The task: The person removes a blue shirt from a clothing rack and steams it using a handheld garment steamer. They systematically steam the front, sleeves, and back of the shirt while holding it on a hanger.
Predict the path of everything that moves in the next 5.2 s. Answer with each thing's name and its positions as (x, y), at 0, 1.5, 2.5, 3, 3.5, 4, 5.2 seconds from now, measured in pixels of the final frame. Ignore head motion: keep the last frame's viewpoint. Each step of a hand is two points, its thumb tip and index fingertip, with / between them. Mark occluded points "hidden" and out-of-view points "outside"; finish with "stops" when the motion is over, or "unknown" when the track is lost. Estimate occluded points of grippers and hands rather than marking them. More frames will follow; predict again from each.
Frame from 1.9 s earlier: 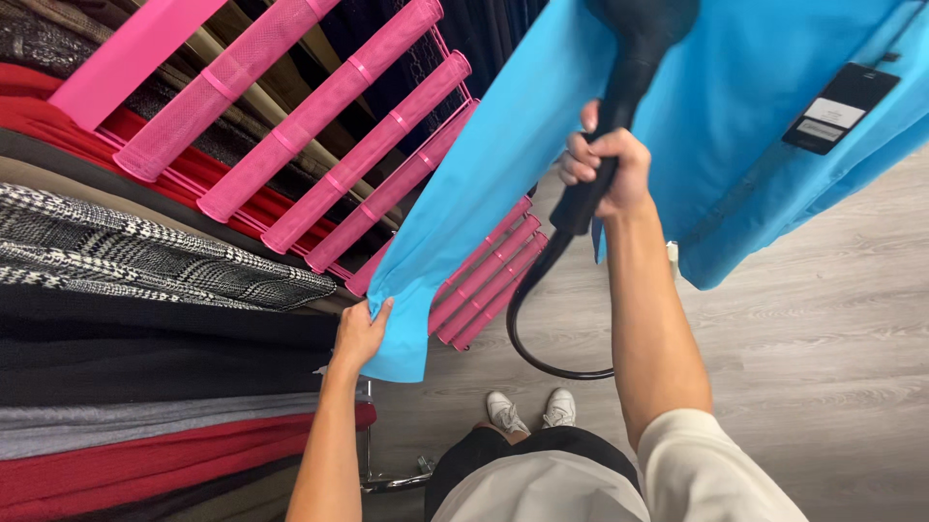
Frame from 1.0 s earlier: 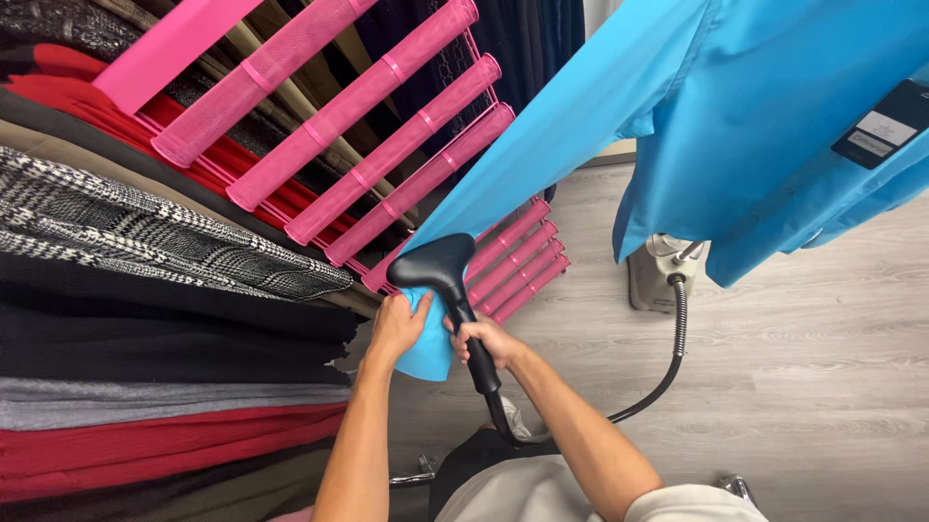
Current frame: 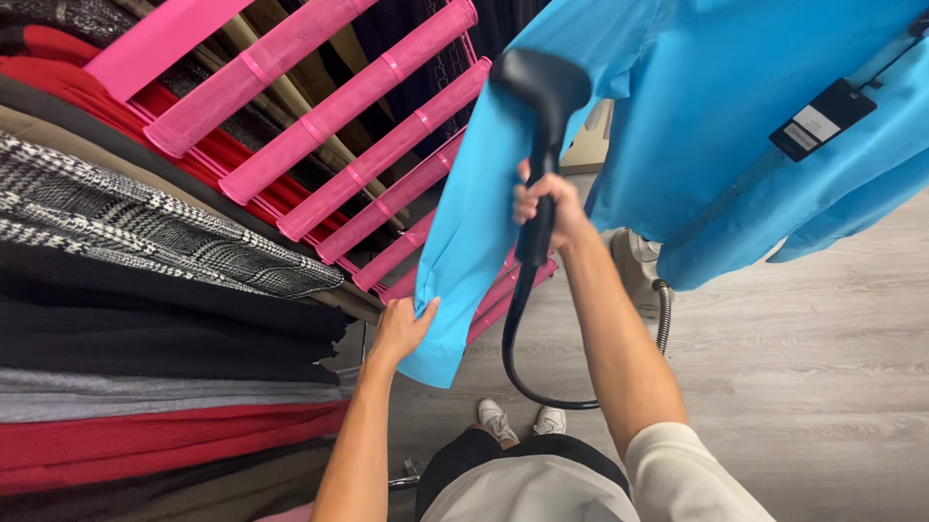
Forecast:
blue shirt on hanger: (711, 116) (730, 109) (770, 96) (871, 8) (871, 8) (830, 39) outside
black garment steamer wand: (546, 142) (580, 123) (472, 305) (578, 242) (514, 164) (512, 130) (556, 148)
left hand: (435, 302)/(415, 327) (439, 303)/(421, 328) (421, 293)/(407, 319) (502, 303)/(506, 280) (527, 179)/(543, 172) (528, 143)/(524, 147) (563, 167)/(559, 167)
right hand: (533, 190)/(527, 171) (564, 171)/(560, 153) (472, 342)/(467, 331) (546, 285)/(549, 274) (513, 202)/(523, 166) outside outside

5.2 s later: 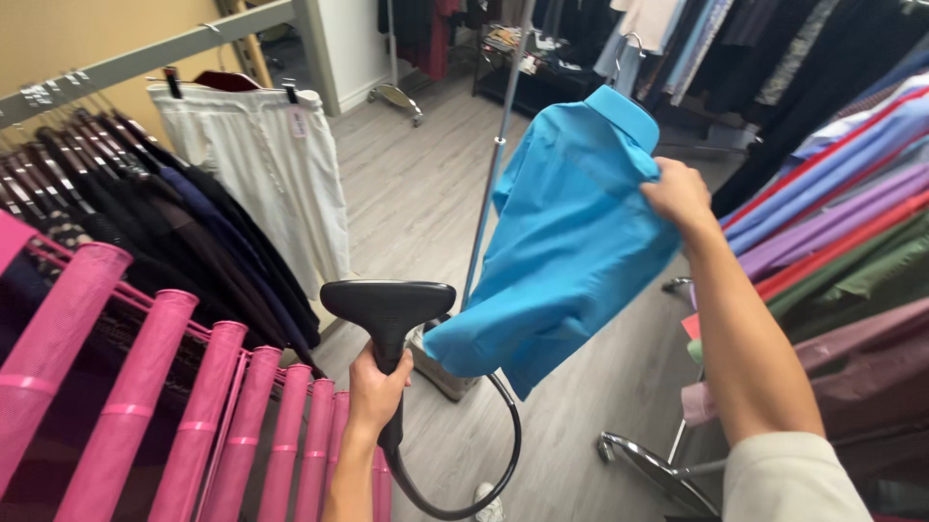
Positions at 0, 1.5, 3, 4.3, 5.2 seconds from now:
blue shirt on hanger: (566, 239) (474, 187) (481, 243) (455, 285) (481, 293)
black garment steamer wand: (388, 345) (438, 284) (641, 362) (653, 469) (588, 267)
left hand: (407, 353)/(401, 355) (460, 297)/(457, 306) (498, 361)/(507, 362) (474, 348)/(466, 347) (488, 488)/(496, 516)
right hand: (641, 189)/(635, 176) (590, 91)/(609, 110) (629, 378)/(629, 373) (643, 476)/(638, 476) (587, 287)/(581, 285)

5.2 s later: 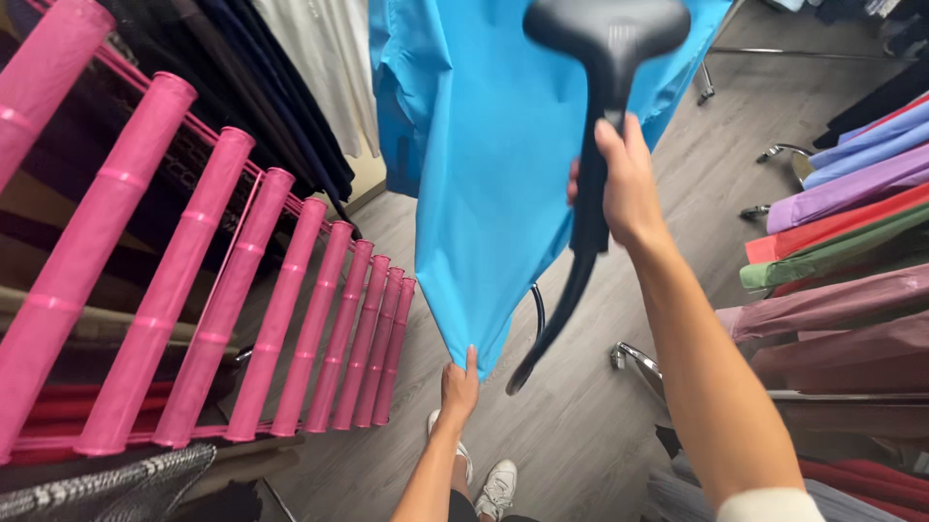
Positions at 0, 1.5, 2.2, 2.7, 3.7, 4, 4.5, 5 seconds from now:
blue shirt on hanger: (501, 152) (514, 160) (505, 160) (487, 195) (510, 177) (503, 182) (503, 164) (505, 155)
black garment steamer wand: (607, 101) (486, 374) (585, 119) (530, 147) (475, 367) (527, 201) (557, 103) (493, 223)
left hand: (469, 346)/(474, 372) (467, 379)/(473, 407) (468, 385)/(474, 416) (472, 382)/(478, 408) (455, 367)/(464, 400) (462, 372)/(469, 406) (470, 376)/(475, 399) (460, 365)/(465, 399)
right hand: (597, 126)/(594, 128) (481, 384)/(480, 388) (591, 71)/(589, 98) (529, 143)/(531, 155) (473, 374)/(473, 383) (516, 218)/(521, 231) (559, 51)/(546, 79) (488, 225)/(492, 238)

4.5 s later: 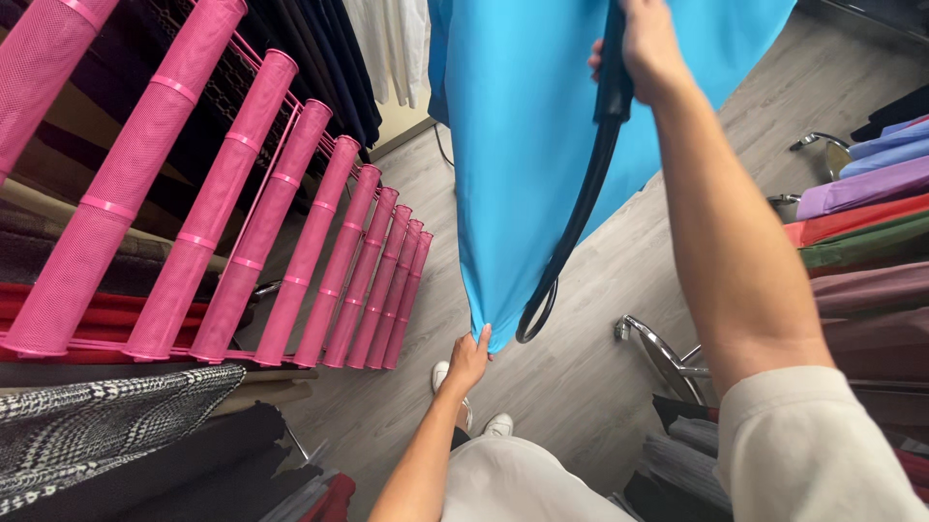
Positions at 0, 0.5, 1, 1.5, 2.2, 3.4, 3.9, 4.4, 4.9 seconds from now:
blue shirt on hanger: (544, 116) (549, 106) (545, 133) (557, 117) (541, 130) (555, 125) (547, 128) (533, 134) (547, 128)
black garment steamer wand: (617, 51) (530, 175) (504, 308) (519, 295) (610, 77) (516, 321) (652, 65) (579, 106) (531, 233)
left hand: (488, 326)/(489, 348) (479, 315)/(481, 347) (477, 319)/(479, 352) (484, 323)/(487, 356) (496, 329)/(497, 355) (487, 317)/(491, 349) (501, 338)/(503, 369) (499, 326)/(499, 355) (500, 321)/(499, 355)
right hand: outside/(609, 23) (525, 176)/(527, 191) (500, 311)/(500, 321) (515, 301)/(514, 314) (615, 36)/(610, 56) (514, 323)/(510, 337) outside/(653, 26) (576, 108)/(572, 126) (528, 233)/(525, 248)

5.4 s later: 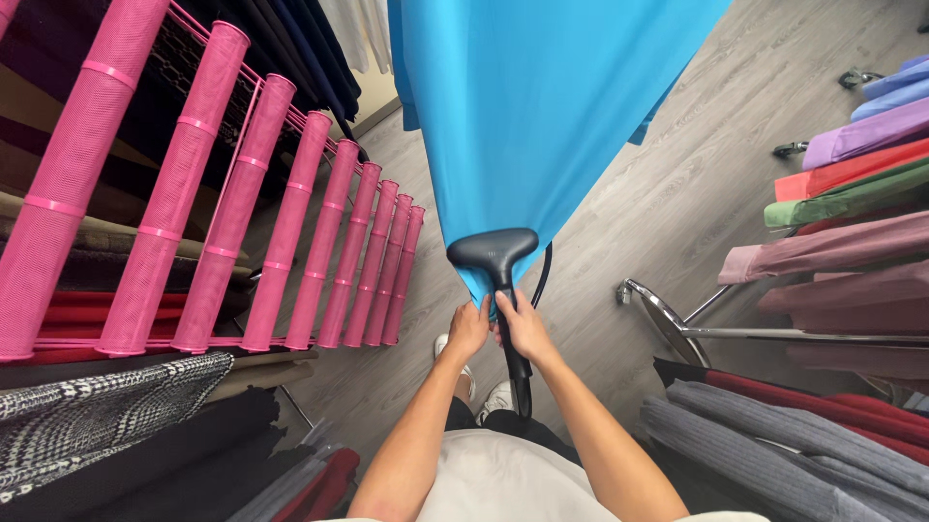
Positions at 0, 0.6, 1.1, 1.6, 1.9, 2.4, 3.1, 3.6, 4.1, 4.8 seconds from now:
blue shirt on hanger: (530, 94) (526, 81) (525, 83) (525, 59) (523, 84) (527, 102) (530, 47) (521, 55) (538, 57) (554, 75)
black garment steamer wand: (502, 287) (572, 119) (599, 3) (519, 127) (501, 213) (495, 288) outside (558, 24) (508, 203) (555, 272)
left hand: (486, 292)/(487, 324) (485, 300)/(488, 335) (482, 301)/(488, 331) (483, 291)/(486, 326) (482, 287)/(486, 323) (483, 286)/(480, 314) (486, 302)/(491, 336) (480, 291)/(487, 324) (479, 284)/(484, 319) (512, 295)/(506, 305)
right hand: (495, 292)/(497, 308) (564, 136)/(561, 158) outside (516, 132)/(518, 142) (496, 216)/(496, 228) (490, 291)/(488, 308) outside (557, 28)/(555, 49) (502, 203)/(504, 217) (550, 284)/(536, 294)

